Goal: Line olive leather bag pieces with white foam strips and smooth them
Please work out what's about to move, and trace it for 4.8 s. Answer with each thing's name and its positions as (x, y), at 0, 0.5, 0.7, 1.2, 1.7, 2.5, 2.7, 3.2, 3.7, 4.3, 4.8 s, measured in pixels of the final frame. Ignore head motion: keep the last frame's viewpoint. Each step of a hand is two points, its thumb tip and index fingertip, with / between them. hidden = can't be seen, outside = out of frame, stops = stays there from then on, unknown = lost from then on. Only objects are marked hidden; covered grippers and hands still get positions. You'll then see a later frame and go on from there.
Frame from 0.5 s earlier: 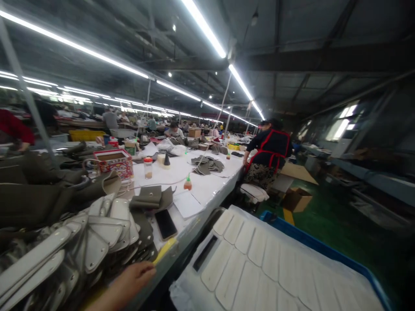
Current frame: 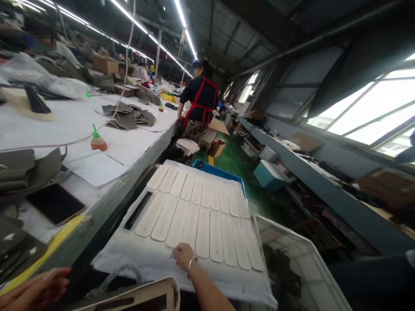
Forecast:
olive leather bag shell: (133, 299) (133, 299) (133, 299) (133, 299) (133, 299) (133, 299) (133, 299) (133, 299) (133, 299) (133, 299) outside
white strip with olive divider: (150, 214) (150, 214) (150, 214) (154, 212) (151, 209) (151, 180) (142, 202) (155, 247) outside outside outside
right hand: (173, 249)/(173, 256) (150, 254)/(151, 250) (145, 248)/(148, 243) (142, 260)/(146, 246) (143, 266)/(145, 247) (161, 234)/(164, 222) (181, 221)/(192, 197) (155, 255)/(172, 219) (136, 309)/(136, 247) outside/(124, 258) outside/(108, 283)

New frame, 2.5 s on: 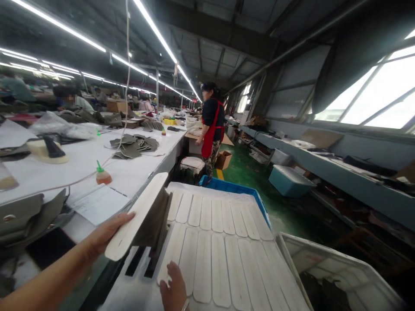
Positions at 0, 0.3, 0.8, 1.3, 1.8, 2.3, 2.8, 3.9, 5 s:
white strip with olive divider: (139, 218) (117, 257) outside hidden hidden outside outside outside outside
left hand: (137, 215)/(141, 223) (125, 246)/(125, 258) outside outside outside unknown
right hand: (162, 279)/(165, 261) (171, 272)/(184, 236) outside/(151, 279) outside outside outside outside outside outside

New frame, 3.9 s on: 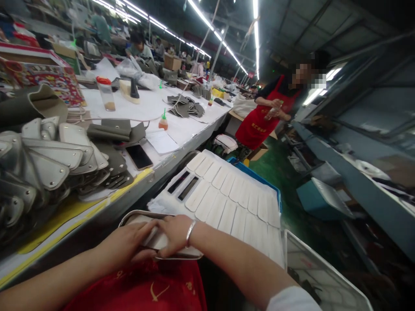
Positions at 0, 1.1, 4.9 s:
olive leather bag shell: (159, 242) (153, 246) (152, 251)
white strip with olive divider: (156, 237) (168, 235) (159, 232)
right hand: (158, 257)/(154, 224) (206, 248)/(200, 226) (205, 241)/(204, 251)

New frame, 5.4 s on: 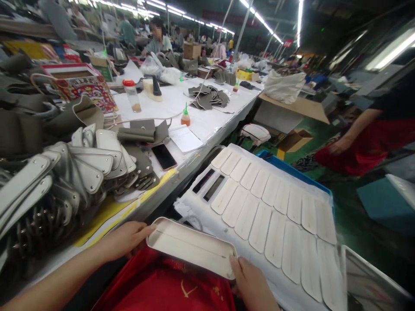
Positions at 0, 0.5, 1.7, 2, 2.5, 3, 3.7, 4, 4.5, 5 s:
left hand: (155, 223)/(147, 242) (154, 225)/(147, 235) (157, 221)/(147, 239) (156, 227)/(148, 237) (156, 226)/(147, 236) (157, 231)/(148, 240) (161, 232)/(147, 237) (158, 223)/(146, 236) (160, 226)/(150, 236) (163, 225)/(149, 236)
right hand: (235, 259)/(232, 271) (237, 266)/(231, 271) stops

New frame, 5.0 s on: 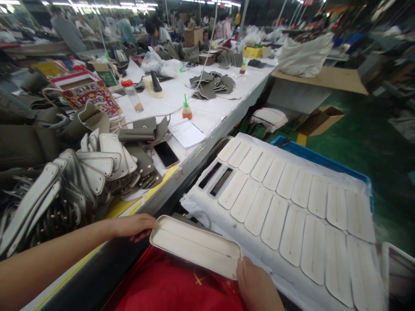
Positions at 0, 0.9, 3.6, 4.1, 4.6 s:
white strip with olive divider: (195, 247) (192, 245) hidden hidden (188, 253)
left hand: (161, 224)/(149, 235) (188, 258)/(182, 256) unknown

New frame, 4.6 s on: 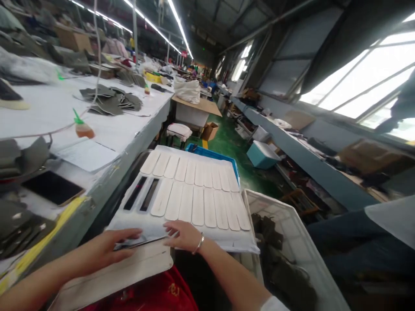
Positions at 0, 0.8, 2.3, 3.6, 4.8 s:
olive leather bag shell: (120, 270) (122, 275) (115, 274) (115, 281) (107, 274)
white strip with olive divider: (118, 275) (124, 277) (116, 276) (113, 276) (107, 268)
right hand: (164, 247)/(162, 229) (162, 245)/(159, 246) (93, 263)/(94, 265) (158, 265)/(161, 289) unknown

